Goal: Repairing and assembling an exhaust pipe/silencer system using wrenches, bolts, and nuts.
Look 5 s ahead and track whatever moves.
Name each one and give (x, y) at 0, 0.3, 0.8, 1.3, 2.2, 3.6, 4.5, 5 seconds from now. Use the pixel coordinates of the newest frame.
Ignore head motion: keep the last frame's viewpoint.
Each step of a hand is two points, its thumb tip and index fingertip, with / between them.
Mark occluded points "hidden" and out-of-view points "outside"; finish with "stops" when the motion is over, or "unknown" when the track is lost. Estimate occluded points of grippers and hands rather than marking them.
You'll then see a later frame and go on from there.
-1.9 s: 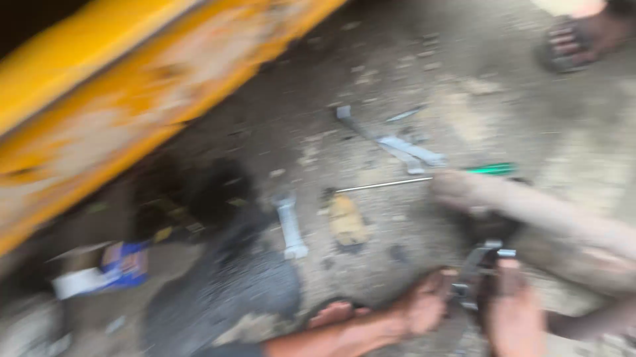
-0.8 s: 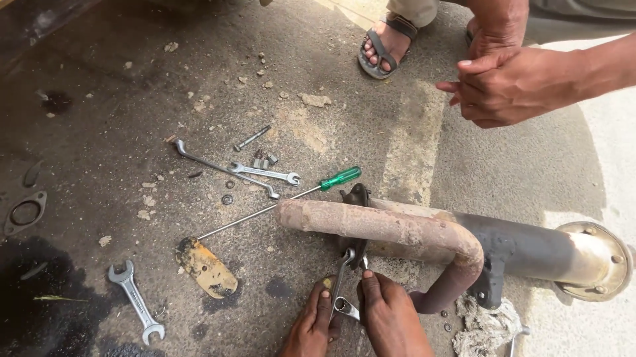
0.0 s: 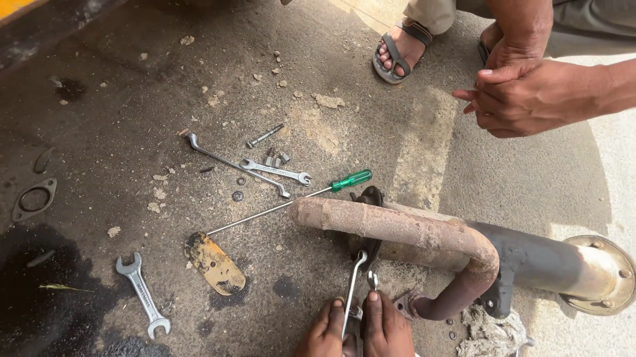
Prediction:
offset ring spanner: (351, 292) (347, 275) (347, 277) (353, 291) (347, 276) (352, 277) (361, 286) (353, 273)
steel spanner: (373, 284) (373, 271) (373, 261) (383, 273) (376, 261) (385, 266) stops
left hand: (344, 303)/(373, 308) (326, 287)/(336, 280) (329, 291)/(332, 287) (339, 301)/(366, 304) (334, 286)/(351, 286) (336, 289)/(343, 290) (343, 299)/(368, 307) (337, 287)/(345, 283)
right hand: (377, 288)/(371, 291) (375, 276)/(375, 289) (372, 270)/(374, 280) (377, 282)/(379, 282) (370, 275)/(375, 286) (383, 272)/(381, 275) (377, 276)/(382, 263) (383, 271)/(384, 260)

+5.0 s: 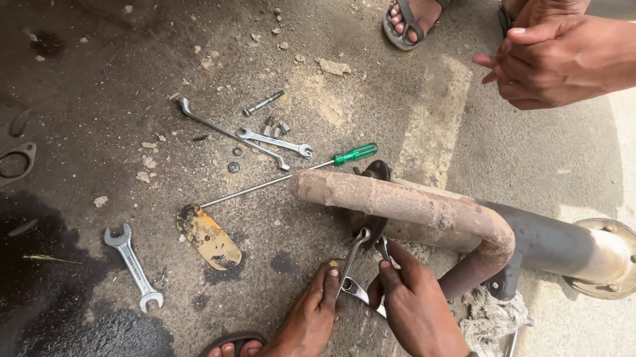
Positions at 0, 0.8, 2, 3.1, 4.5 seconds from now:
offset ring spanner: (349, 258) (355, 278) (349, 277) (335, 256) (339, 251)
steel spanner: (384, 252) (386, 272) (376, 254) (370, 237) (366, 231)
left hand: (331, 271)/(340, 268) (330, 276)/(346, 276) (332, 285)/(340, 279) (325, 274)/(331, 270) (318, 268)/(321, 262)
right hand: (382, 258)/(383, 246) (388, 281)/(398, 258) (369, 259)/(371, 257) (371, 248)/(368, 239) (360, 239)/(370, 221)

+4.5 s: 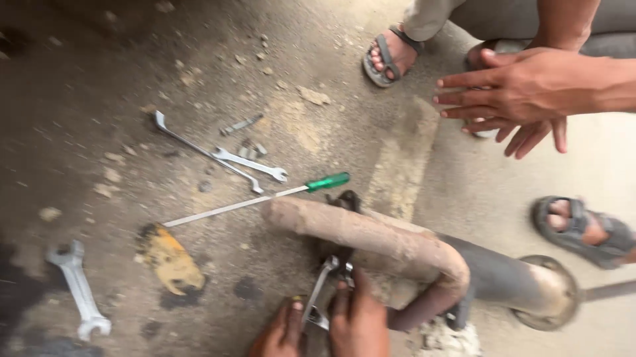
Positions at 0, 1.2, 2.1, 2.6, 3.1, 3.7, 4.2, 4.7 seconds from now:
offset ring spanner: (317, 290) (317, 295) (317, 287) (313, 292) (330, 300) (315, 294) (319, 284) (316, 290)
steel spanner: (348, 276) (349, 271) (347, 277) (347, 275) (358, 284) (351, 282) (352, 279) (347, 279)
left hand: (293, 307)/(297, 299) (298, 307)/(309, 315) (299, 302)/(308, 297) (298, 305)/(298, 304) (310, 308)/(324, 305) (294, 308)/(304, 302) (297, 300)/(306, 299) (294, 305)/(298, 302)
right hand: (342, 283)/(353, 265) (339, 282)/(344, 273) (348, 286)/(349, 289) (346, 284)/(344, 271) (370, 324)/(370, 306) (348, 284)/(342, 297) (353, 288)/(344, 308) (347, 287)/(345, 283)

